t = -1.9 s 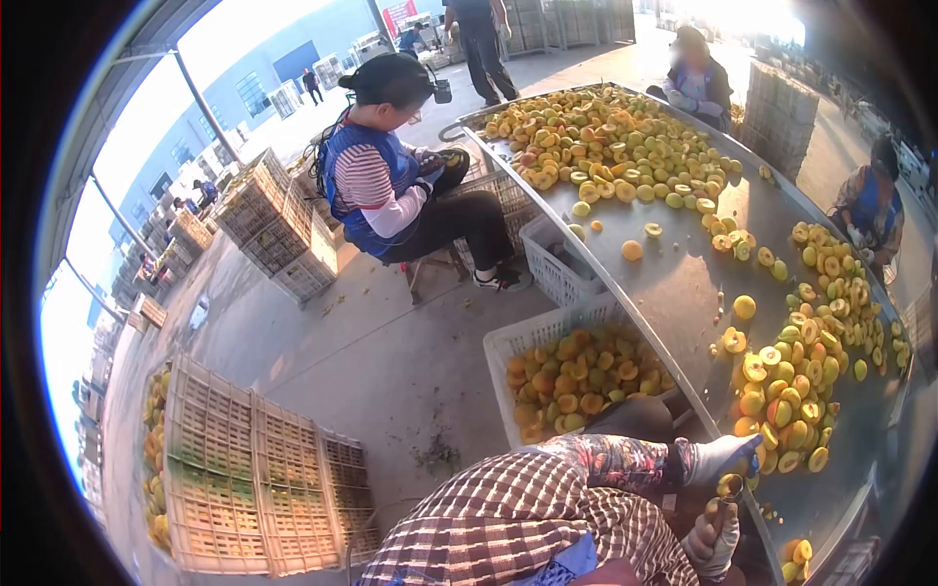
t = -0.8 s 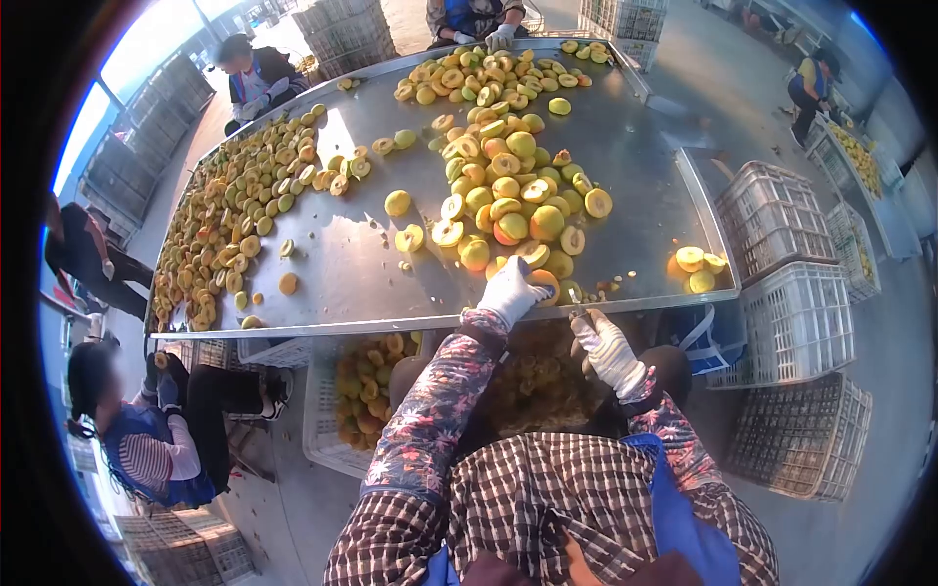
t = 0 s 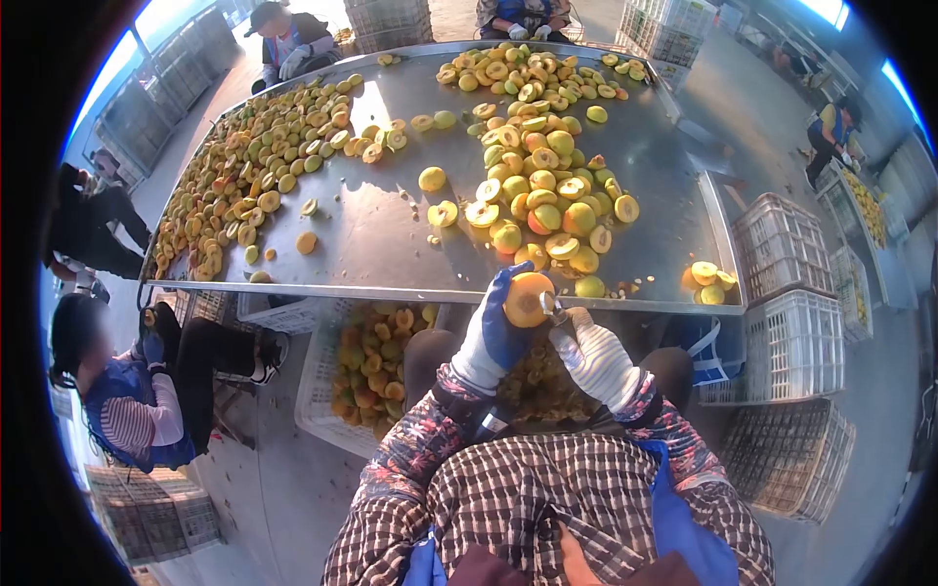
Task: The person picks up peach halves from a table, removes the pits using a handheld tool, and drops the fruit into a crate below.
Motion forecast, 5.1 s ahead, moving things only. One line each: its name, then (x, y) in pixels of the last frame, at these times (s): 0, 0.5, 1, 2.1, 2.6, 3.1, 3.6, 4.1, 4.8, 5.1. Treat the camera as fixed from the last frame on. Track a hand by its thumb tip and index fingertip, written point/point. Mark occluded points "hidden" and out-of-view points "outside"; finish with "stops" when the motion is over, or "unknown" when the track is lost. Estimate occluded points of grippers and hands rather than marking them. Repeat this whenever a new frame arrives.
metal pitting tool: (551, 306) (548, 313) (544, 325) (573, 334) (568, 348) (571, 332) (531, 318) (536, 330) (528, 325) (532, 332)
orange peach half: (528, 299) (530, 302) (537, 307) (507, 314) hidden hidden hidden hidden hidden hidden
peach half: (506, 237) (506, 237) (506, 237) (506, 237) (506, 237) (493, 228) (514, 308) (514, 318) stops
left hand: (541, 314)/(522, 271) (504, 280)/(525, 274) (548, 310)/(545, 285) (488, 282)/(503, 285) (500, 249)/(500, 228) (500, 239)/(499, 216) (516, 291)/(527, 278) (503, 287)/(527, 284) (513, 292)/(525, 289) (498, 286)/(526, 295)
right hand: (557, 336)/(562, 316) (550, 343)/(558, 323) (548, 351)/(554, 335) (578, 349)/(565, 361) (579, 369)/(578, 343) (579, 358)/(583, 324) (537, 339)/(546, 323) (541, 351)/(549, 331) stops

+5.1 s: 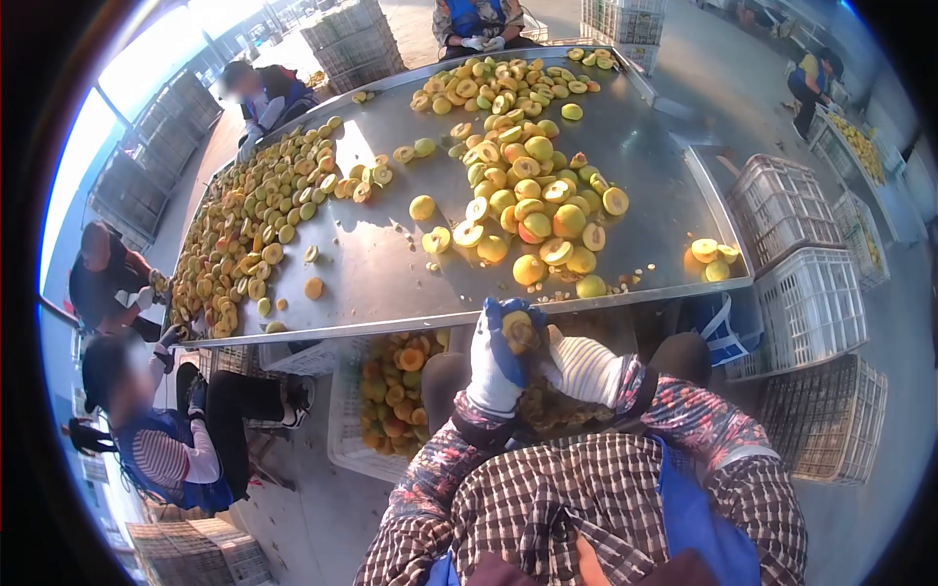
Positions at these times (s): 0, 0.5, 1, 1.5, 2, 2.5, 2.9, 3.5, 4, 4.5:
metal pitting tool: (533, 341) (532, 339) (528, 345) (542, 349) (573, 360) (582, 354) (556, 318) (536, 346) (537, 344) (531, 340)
peach half: (517, 331) (518, 332) (523, 327) (538, 330) hidden hidden hidden hidden hidden hidden
peach half: (529, 270) (529, 270) (529, 270) (529, 270) (529, 270) (535, 263) (513, 304) (522, 339) (520, 331) (518, 322)
left hand: (489, 304)/(518, 308) (490, 301)/(515, 309) (514, 302)/(531, 311) (521, 292)/(539, 306) (413, 321)/(400, 312) (541, 278)/(530, 249) (498, 283)/(520, 276) (491, 302)/(531, 311) (511, 311)/(525, 302) (489, 299)/(522, 308)
right hand: (542, 362)/(548, 340) (542, 365)/(548, 343) (532, 360)/(532, 370) (560, 351)/(551, 376) (585, 382)/(583, 352) (603, 374)/(589, 338) (563, 348)/(560, 319) (545, 366)/(548, 351) (539, 355)/(537, 357) (533, 364)/(530, 348)

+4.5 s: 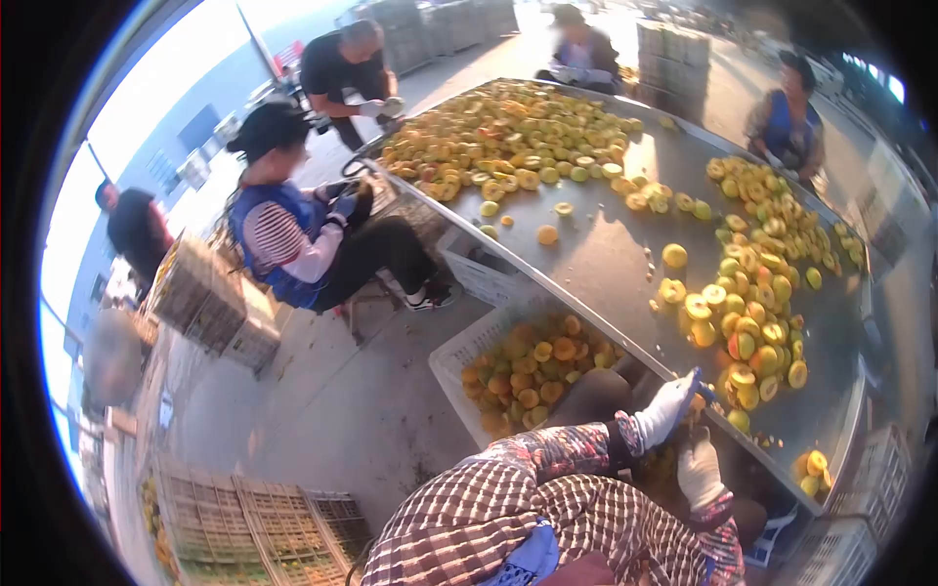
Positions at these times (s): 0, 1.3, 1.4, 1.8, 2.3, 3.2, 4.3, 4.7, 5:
metal pitting tool: (693, 422) (704, 429) (709, 438) (733, 450) (737, 447) (737, 432) (712, 432) (701, 434) (698, 434)
peach half: (696, 401) (717, 419) (708, 414) (701, 420) hidden hidden hidden hidden hidden
peach half: (740, 375) (740, 375) (740, 375) (740, 375) (740, 375) (707, 380) (711, 413) (700, 417) (702, 420)
left hand: (697, 369)/(707, 395) (724, 383)/(721, 413) (718, 377)/(714, 402) (700, 425)/(706, 404) (699, 348)/(701, 330) (725, 373)/(724, 370) (719, 425)/(728, 394) (709, 424)/(723, 397) (716, 421)/(725, 405)
right hand: (681, 439)/(685, 426) (708, 442)/(695, 454) (715, 451)/(700, 464) (725, 458)/(716, 466) (729, 458)/(722, 464) (727, 447)/(723, 445) (706, 444)/(705, 429) (695, 446)/(702, 436) (693, 448)/(694, 439)

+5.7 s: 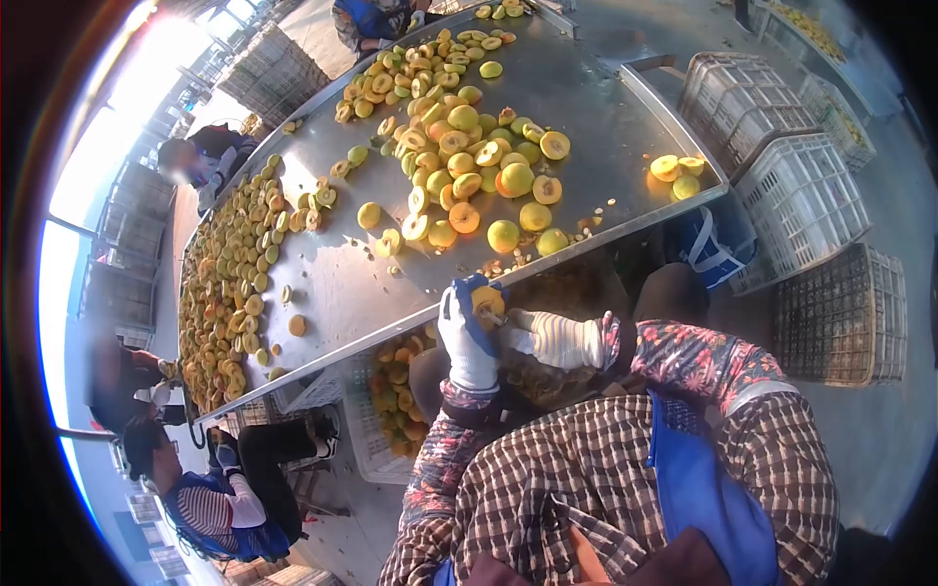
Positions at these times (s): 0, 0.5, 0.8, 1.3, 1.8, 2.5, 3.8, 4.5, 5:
metal pitting tool: (497, 321) (495, 320) (495, 319) (514, 330) (511, 301) (531, 296) (504, 260) (496, 318) (502, 329)
peach half: (487, 305) (492, 302) (498, 301) (509, 304) (501, 291) hidden hidden hidden hidden
peach half: (415, 227) (415, 227) (415, 227) (415, 227) (415, 227) (415, 227) (478, 297) (476, 316) (482, 315)
left hand: (464, 289)/(476, 284) (465, 273)/(488, 275) (467, 277)/(488, 273) (477, 280)/(500, 278) (472, 284)/(493, 276) (389, 332)/(391, 328) (455, 288)/(476, 273) (485, 311)/(476, 285) (476, 303)/(481, 293)
right hand: (500, 336)/(489, 331) (507, 319)/(513, 348) (503, 328)/(511, 347) (520, 341)/(526, 357) (505, 319)/(509, 296) (536, 320)/(544, 295) (496, 295)/(496, 270) (511, 340)/(524, 323) (508, 345)/(508, 328)

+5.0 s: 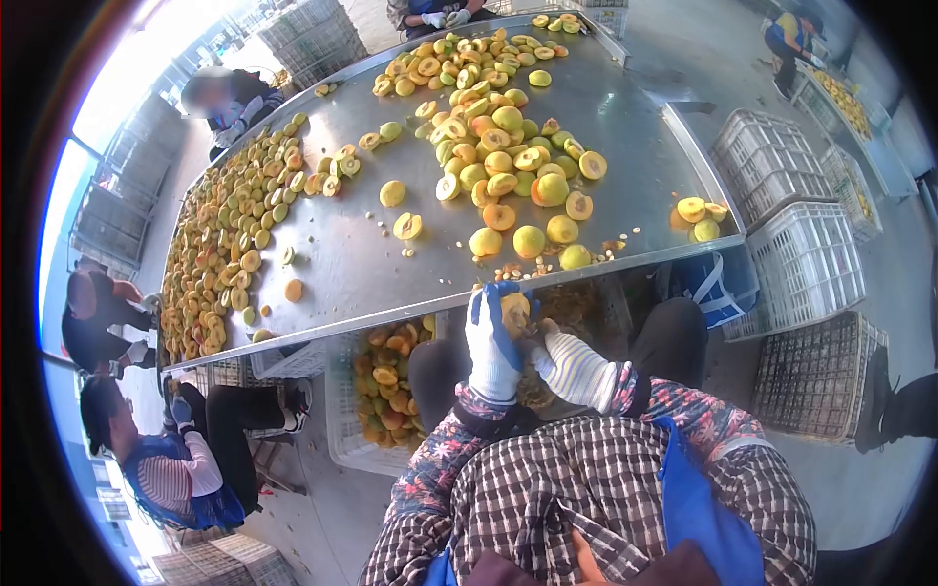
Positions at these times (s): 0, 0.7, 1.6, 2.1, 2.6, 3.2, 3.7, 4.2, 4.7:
metal pitting tool: (526, 331) (525, 328) (542, 330) (559, 337) (551, 332) (516, 302) (520, 313) (523, 327) (521, 335)
peach half: (514, 314) (520, 310) (540, 310) hidden hidden hidden hidden hidden hidden
peach half: (407, 226) (407, 226) (407, 226) (407, 226) (420, 222) (493, 298) (506, 304) (515, 309) (513, 319)
left hand: (510, 300)/(515, 291) (515, 295)/(520, 293) (527, 280)/(542, 295) (364, 313)/(345, 314) (428, 221)/(409, 223) (455, 277)/(491, 265) (468, 286)/(498, 281) (479, 278)/(516, 290) (471, 278)/(517, 297)
right hand: (530, 348)/(531, 332) (529, 340)/(525, 352) (549, 338)/(547, 365) (567, 352)/(577, 342) (554, 347)/(564, 337) (527, 330)/(532, 311) (527, 342)/(539, 325) (526, 352)/(527, 338) (523, 351)/(518, 341)

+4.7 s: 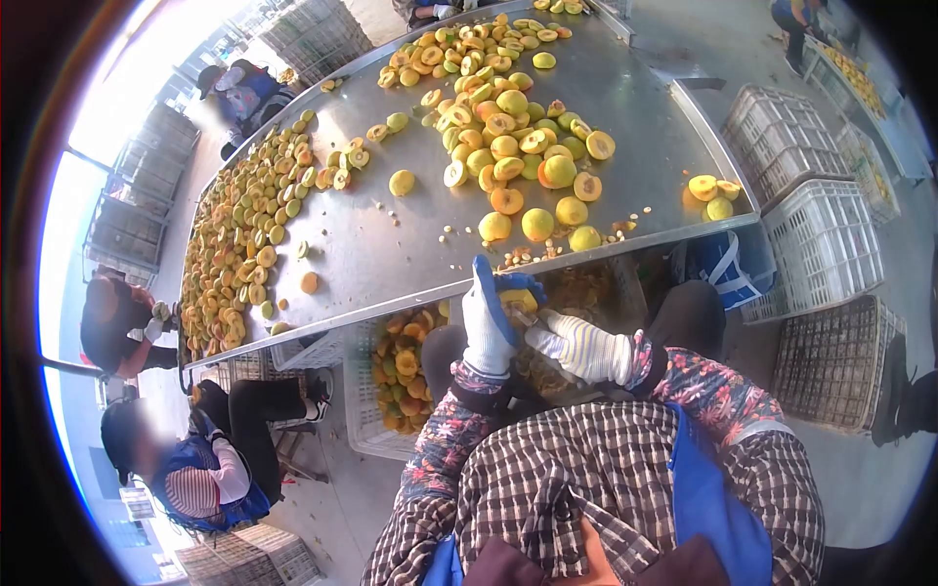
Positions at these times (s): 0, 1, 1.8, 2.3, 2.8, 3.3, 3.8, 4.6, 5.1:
metal pitting tool: (526, 319) (538, 318) (531, 328) (537, 327) (562, 311) (558, 301) (524, 301) (523, 313) (530, 328)
peach half: (517, 303) (527, 310) (529, 314) (534, 315) hidden hidden hidden hidden hidden
peach half: (494, 227) (494, 227) (494, 227) (494, 227) (494, 227) (479, 229) (505, 292) (509, 302) (519, 313)
left hand: (474, 263)/(522, 281) (478, 270)/(535, 286) (493, 272)/(537, 295) (505, 265)/(535, 285) (455, 240)/(436, 225) (465, 218)/(481, 206) (498, 280)/(505, 259) (505, 287)/(519, 278) (517, 284)/(533, 300)
right hand: (528, 335)/(525, 325) (546, 341)/(546, 322) (541, 340)/(537, 359) (557, 325)/(556, 359) (571, 329)/(581, 320) (564, 323)/(568, 313) (529, 325)/(541, 306) (527, 334)/(529, 317) (540, 352)/(546, 330)

